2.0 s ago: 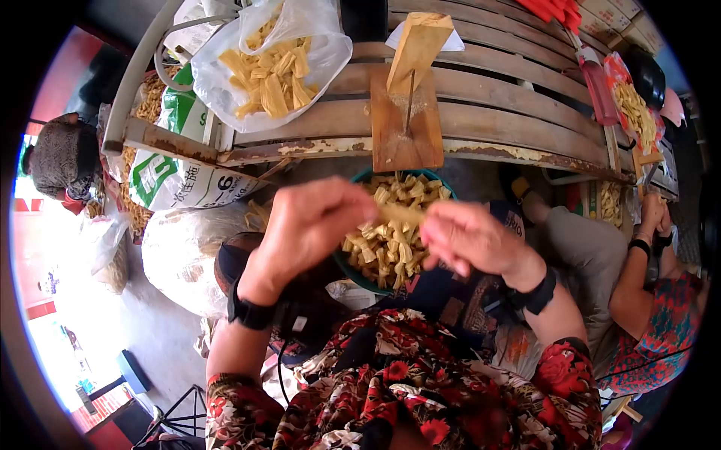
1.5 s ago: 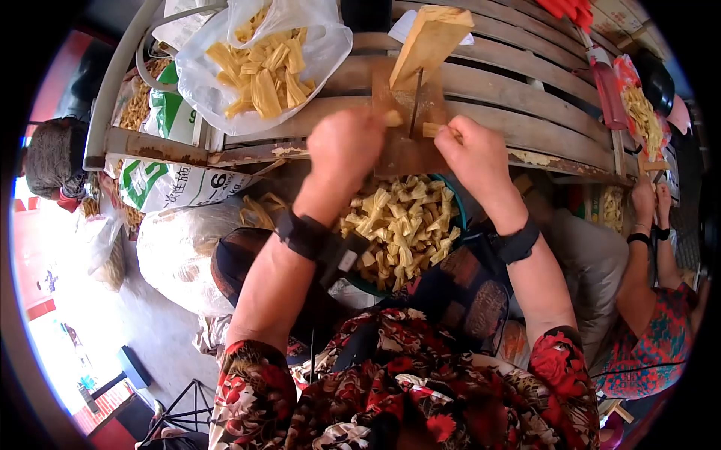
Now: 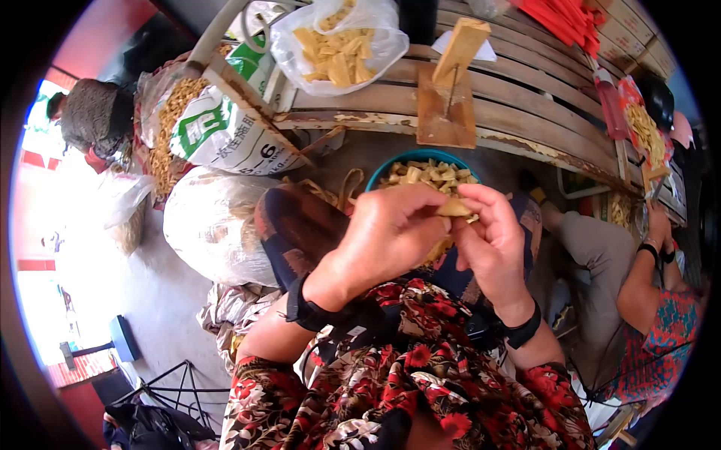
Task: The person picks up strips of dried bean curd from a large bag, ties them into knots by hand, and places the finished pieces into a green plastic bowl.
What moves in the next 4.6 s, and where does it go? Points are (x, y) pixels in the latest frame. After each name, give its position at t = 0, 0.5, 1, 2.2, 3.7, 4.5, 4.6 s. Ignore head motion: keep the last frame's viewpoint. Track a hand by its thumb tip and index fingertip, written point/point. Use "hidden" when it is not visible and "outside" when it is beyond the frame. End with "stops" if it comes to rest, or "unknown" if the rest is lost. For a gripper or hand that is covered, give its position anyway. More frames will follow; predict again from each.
dried bean curd strip: (453, 209) (428, 236) (421, 250) (381, 234) (394, 269) (439, 246) (444, 249)
left hand: (440, 223)/(443, 204) (428, 243)/(437, 256) (383, 241)/(384, 239) (352, 260)/(376, 234) (401, 270)/(405, 245) (431, 237)/(430, 257) (426, 241)/(418, 261)
right hand: (455, 220)/(459, 189) (449, 235)/(449, 197) (451, 252)/(450, 269) (427, 257)/(422, 242) (402, 293)/(405, 284) (456, 252)/(465, 246) (469, 256)/(477, 249)

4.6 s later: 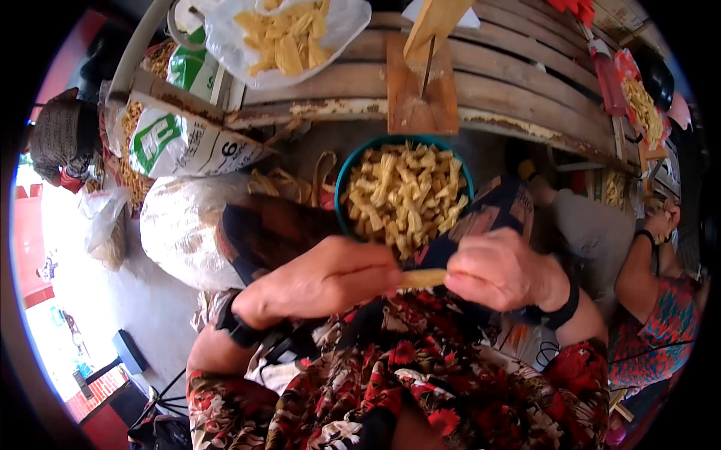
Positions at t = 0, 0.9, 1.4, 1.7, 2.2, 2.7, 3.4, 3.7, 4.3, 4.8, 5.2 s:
dried bean curd strip: (421, 278) (446, 124) hidden hidden hidden hidden hidden hidden hidden hidden hidden
long dried bean curd strip: hidden hidden hidden (273, 225) (272, 218) (90, 284) (69, 192) (97, 287) (235, 361) (386, 387) (424, 291)
left hand: (399, 276)/(392, 293) (415, 119)/(399, 125) (207, 191)/(218, 189) (281, 243)/(286, 236) (280, 217)/(284, 218) (95, 239)/(101, 218) (108, 245)/(119, 208) (55, 272)/(62, 206) (233, 258)/(216, 220) (359, 362)/(378, 345) (406, 288)/(422, 262)
right hand: (450, 283)/(460, 273) (460, 128)/(473, 143) (387, 203)/(409, 197) (386, 202)/(403, 196) (395, 200)/(411, 199) (280, 170)/(287, 121) (473, 70)/(448, 121) (144, 229)/(176, 140) (307, 365)/(310, 355) (468, 384)/(457, 367) (448, 278)/(449, 266)

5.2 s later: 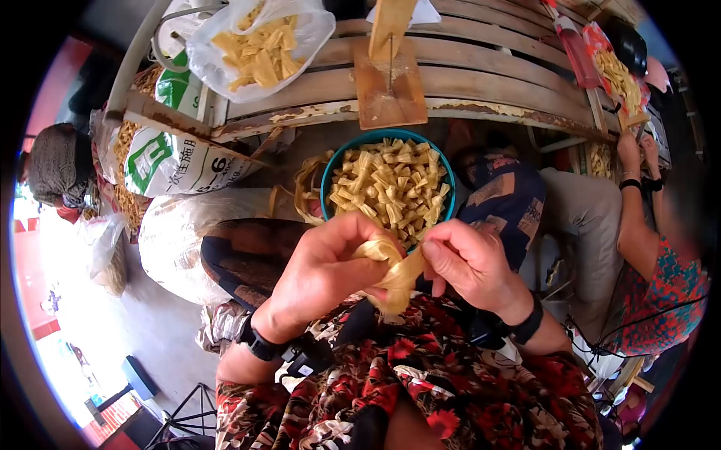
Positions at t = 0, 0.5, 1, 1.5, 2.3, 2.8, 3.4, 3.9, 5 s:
long dried bean curd strip: (394, 268) (406, 208) (484, 244) (417, 204) (383, 128) (388, 71) (431, 139) (391, 210) (398, 206)
left hand: (383, 271)/(395, 244) (397, 218)/(402, 191) (468, 224)/(496, 224) (416, 223)/(406, 215) (354, 150)/(353, 142) (372, 77)/(362, 83) (388, 191)/(390, 187) (386, 213)/(389, 178) (401, 211)/(395, 220)
right hand: (424, 257)/(425, 247) (414, 218)/(419, 169) (514, 249)/(487, 140) (445, 202)/(444, 229) (405, 153)/(409, 182) (410, 83)/(420, 88) (484, 109)/(464, 121) (420, 183)/(411, 187) (441, 195)/(432, 199)

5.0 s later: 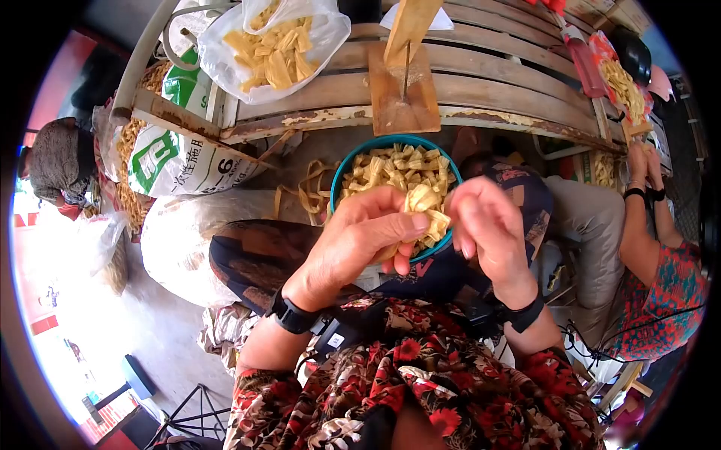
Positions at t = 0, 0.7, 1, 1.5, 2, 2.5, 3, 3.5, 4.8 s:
long dried bean curd strip: (426, 214) (450, 245) (414, 131) (407, 90) (462, 148) (440, 226) (429, 211) (428, 210) (375, 83)
left hand: (424, 218)/(416, 226) (409, 238)/(418, 224) (389, 138)/(386, 127) (384, 89)/(367, 99) (412, 199)/(421, 189) (451, 208)/(449, 182) (410, 202)/(417, 179) (429, 227)/(421, 227) (371, 82)/(359, 90)
right hand: (462, 203)/(452, 207) (443, 223)/(432, 271) (441, 127)/(440, 157) (426, 91)/(439, 106) (525, 108)/(501, 119) (458, 197)/(443, 218) (454, 216)/(439, 171) (469, 219)/(466, 237) (433, 89)/(443, 100)

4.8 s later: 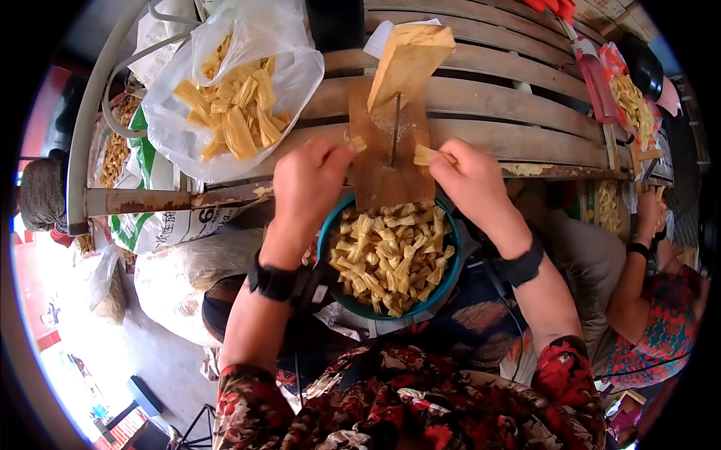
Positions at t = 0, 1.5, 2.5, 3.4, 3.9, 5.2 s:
long dried bean curd strip: (357, 145) (411, 359) (407, 339) (403, 374) (392, 379) (398, 368)
left hand: (353, 148)/(339, 154) (402, 350)/(414, 333) (373, 359)/(371, 337) (384, 377)/(378, 367) (357, 388)/(351, 384) (366, 364)/(386, 350)
right hand: (431, 154)/(442, 163) (439, 361)/(425, 316) (438, 355)/(427, 359) (416, 381)/(402, 384) (419, 396)/(432, 386) (455, 376)/(444, 367)

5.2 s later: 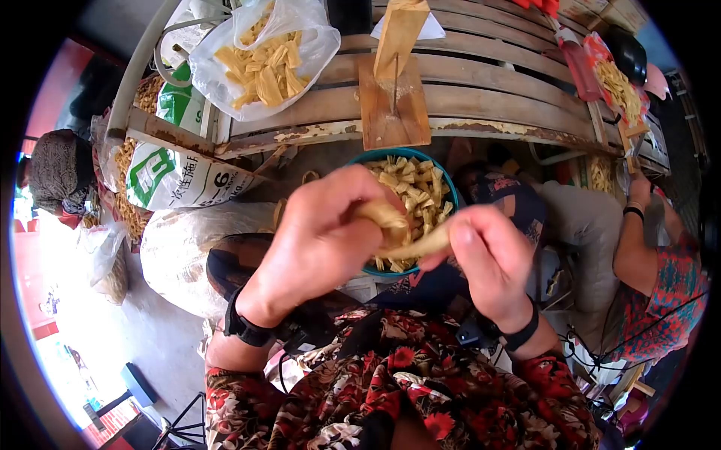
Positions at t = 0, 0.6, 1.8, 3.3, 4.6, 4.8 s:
long dried bean curd strip: (400, 234) (413, 242) (412, 252) (400, 107) (413, 232) (399, 261)
left hand: (369, 236)/(388, 215) (400, 242)/(403, 224) (381, 250)/(380, 240) (385, 117)/(376, 118) (392, 243)/(399, 228) (380, 231)/(396, 227)
right hand: (455, 234)/(444, 236) (436, 241)/(427, 200) (437, 255)/(431, 278) (414, 106)/(426, 115) (422, 241)/(425, 195) (429, 255)/(414, 199)

